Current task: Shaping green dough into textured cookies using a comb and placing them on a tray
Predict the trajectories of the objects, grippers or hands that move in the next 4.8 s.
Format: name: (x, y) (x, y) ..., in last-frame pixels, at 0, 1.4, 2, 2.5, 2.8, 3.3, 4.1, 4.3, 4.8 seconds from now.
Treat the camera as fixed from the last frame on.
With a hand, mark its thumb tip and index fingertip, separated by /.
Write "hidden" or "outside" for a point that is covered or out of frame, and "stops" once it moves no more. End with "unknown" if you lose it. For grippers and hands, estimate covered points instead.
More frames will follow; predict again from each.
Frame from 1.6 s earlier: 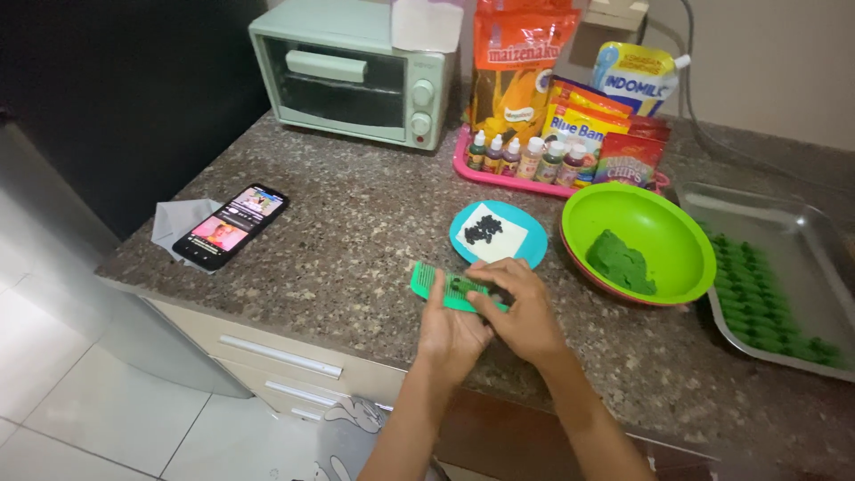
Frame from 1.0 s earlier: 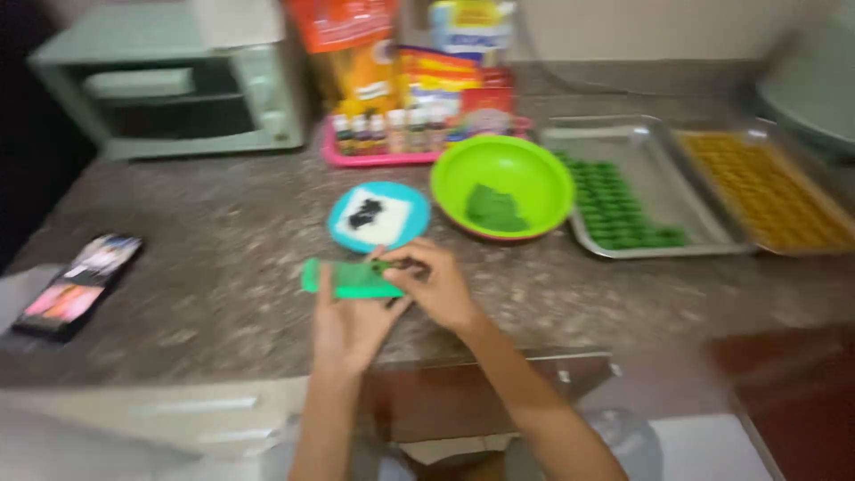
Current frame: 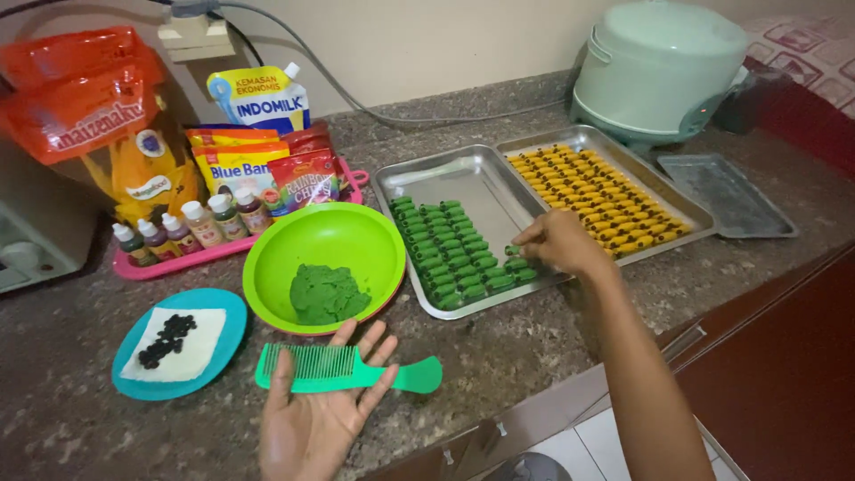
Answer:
green plastic comb: (349, 370) (348, 371) (328, 376) (320, 374) (318, 371) (317, 374) (317, 376) (310, 379) (321, 379)
small green dough piece: hidden hidden hidden hidden hidden hidden (310, 307) (304, 344) (287, 436)
left hand: (287, 346)/(358, 321) (285, 348)/(355, 323) (262, 359)/(328, 330) (245, 361)/(320, 326) (243, 362)/(318, 326) (241, 364)/(317, 329) (248, 362)/(309, 335) (252, 367)/(302, 345) (261, 366)/(307, 338)
right hand: (521, 253)/(514, 242) (536, 249)/(524, 244) (351, 276)/(347, 266) (350, 269)/(339, 270) (337, 277)/(340, 276) (358, 265)/(349, 276) (297, 307)/(303, 310) (264, 424)/(264, 419) (302, 455)/(273, 451)

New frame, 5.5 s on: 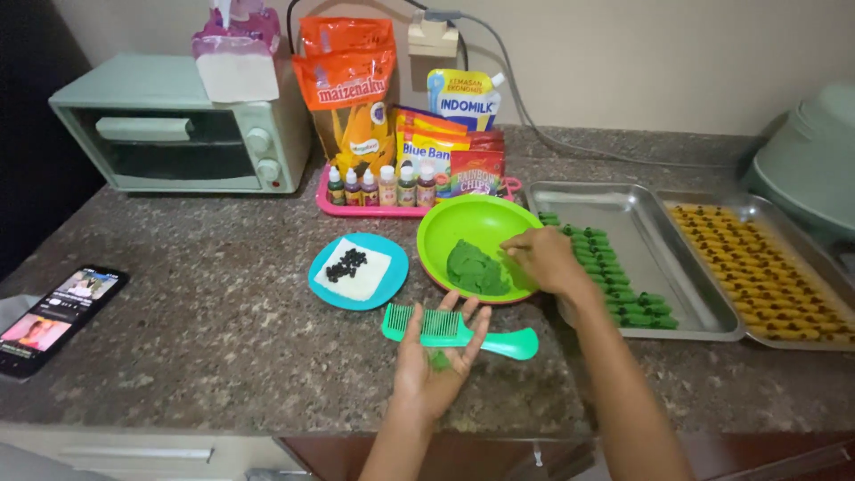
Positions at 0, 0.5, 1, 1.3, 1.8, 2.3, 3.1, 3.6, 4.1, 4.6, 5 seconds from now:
green plastic comb: (458, 333) (464, 329) (464, 328) (463, 330) (464, 331) (461, 330) (460, 329) (426, 330) (372, 345) (372, 345) (362, 349)
small green dough piece: (438, 359) (443, 359) (443, 357) (443, 359) (444, 360) (442, 359) (442, 356) (411, 364) (359, 378) stops
left hand: (419, 303)/(457, 294) (425, 301)/(461, 292) (424, 301)/(461, 292) (424, 301)/(461, 293) (425, 302)/(463, 295) (424, 301)/(460, 294) (420, 302)/(454, 291) (390, 304)/(424, 294) (348, 314)/(387, 312) (344, 340)/(317, 297) (293, 322)/(351, 293)
right hand: (511, 252)/(502, 249) (494, 251)/(489, 255) (514, 253)/(501, 259) (510, 274)/(492, 254) (509, 266)/(511, 271) (501, 268)/(498, 269) (483, 282)/(475, 282) (423, 387)/(397, 362) (336, 336)/(321, 307) (339, 355)/(348, 297) (337, 338)/(320, 291)

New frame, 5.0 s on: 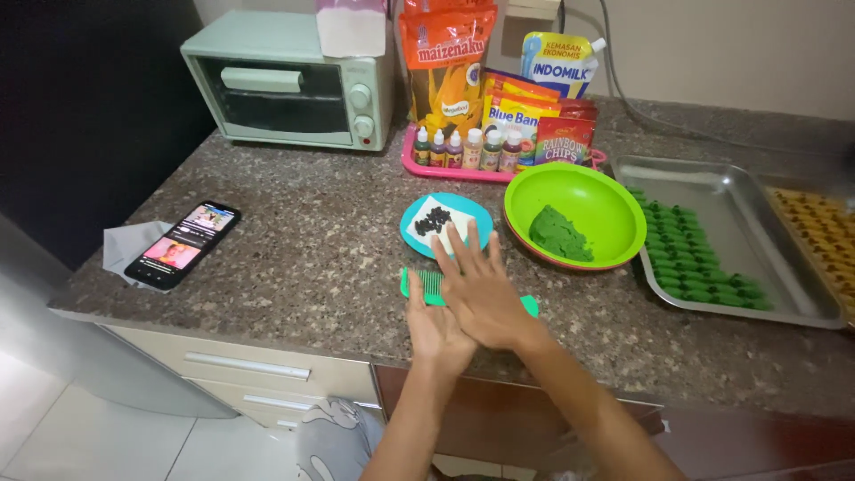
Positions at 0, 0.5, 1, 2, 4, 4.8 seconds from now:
left hand: (401, 262)/(453, 241) (409, 265)/(463, 250) (417, 265)/(468, 247) (419, 265)/(470, 247) (423, 264)/(467, 245) (409, 266)/(460, 239)
right hand: (440, 281)/(429, 236) (470, 232)/(456, 201) (596, 199)/(587, 197) (511, 257)/(508, 261) (428, 261)/(421, 219) (428, 270)/(411, 221)

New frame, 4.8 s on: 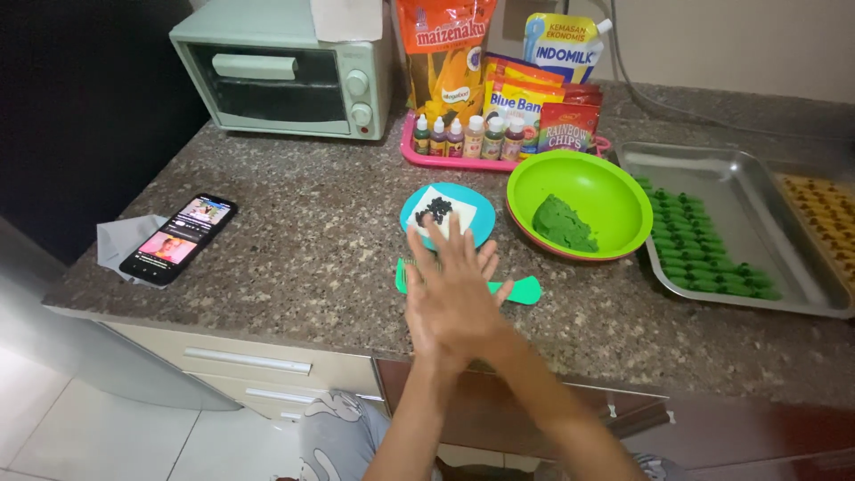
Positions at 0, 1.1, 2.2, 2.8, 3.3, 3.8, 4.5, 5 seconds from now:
left hand: (408, 259)/(460, 231) (401, 256)/(449, 234) (410, 257)/(461, 235) (422, 260)/(460, 226) (421, 263)/(466, 238) (426, 258)/(472, 234) (425, 262)/(468, 241) (443, 263)/(470, 240)
right hand: (427, 263)/(409, 212) (431, 272)/(428, 217) (436, 209)/(438, 178) (441, 206)/(444, 174) (520, 213)/(527, 186) (542, 208)/(552, 196) (460, 282)/(455, 270) (469, 290)/(471, 273)

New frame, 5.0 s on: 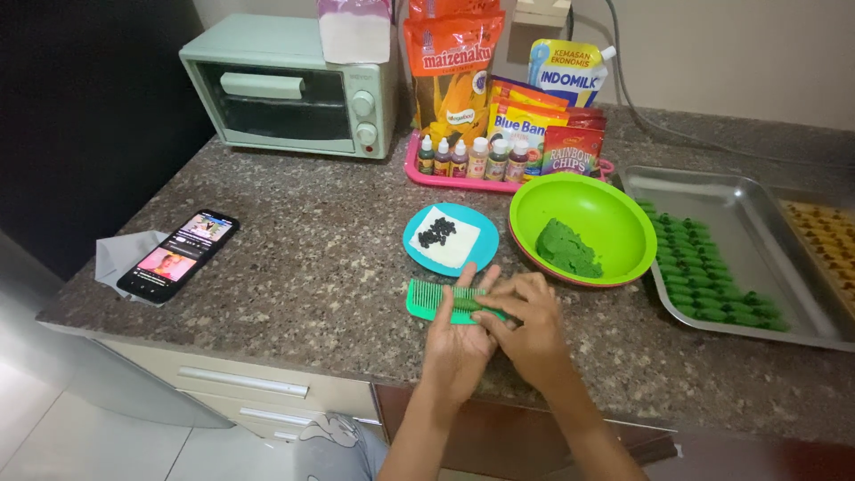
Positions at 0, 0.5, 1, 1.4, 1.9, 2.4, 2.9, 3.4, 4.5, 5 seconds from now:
green plastic comb: (474, 307) (471, 306) (426, 300) (425, 298) (426, 302) (425, 300) (423, 300) stops
small green dough piece: (468, 299) (462, 299) (412, 291) (413, 292) (415, 296) (417, 291) (415, 294) (412, 297) (403, 291) (404, 293)
left hand: (446, 287)/(474, 263) (442, 286)/(469, 265) (395, 276)/(427, 258) (394, 274)/(428, 256) (396, 275)/(429, 260) (400, 277)/(431, 269) (399, 276)/(429, 264) (391, 277)/(426, 259) (386, 282)/(424, 265) (387, 285)/(424, 270)
right hand: (473, 315)/(475, 298) (501, 283)/(489, 269) (460, 234)/(451, 238) (451, 246)/(448, 247) (423, 258)/(425, 266) (412, 281)/(414, 284) (424, 279)/(404, 286) (466, 234)/(460, 240) (412, 299)/(413, 299) (399, 305)/(407, 309)

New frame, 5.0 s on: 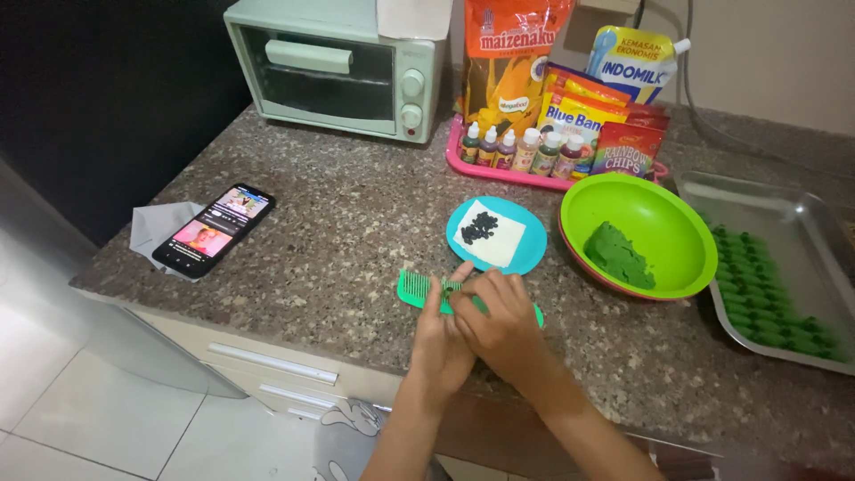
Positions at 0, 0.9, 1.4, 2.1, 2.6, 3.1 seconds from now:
green plastic comb: (465, 301) (469, 300) (521, 308) (737, 313) (782, 314) (794, 305)
small green dough piece: (453, 289) (462, 291) (522, 302) (788, 312) (849, 303) (823, 308)
left hand: (433, 278)/(470, 265) (437, 275)/(476, 262) (498, 279)/(537, 271) (726, 276)/(761, 287) (770, 267)/(808, 282) (785, 262)/(813, 273)
right hand: (452, 302)/(460, 307) (480, 288)/(472, 277) (535, 317)/(535, 298) (803, 320)/(806, 309) outside (854, 313)/(830, 300)

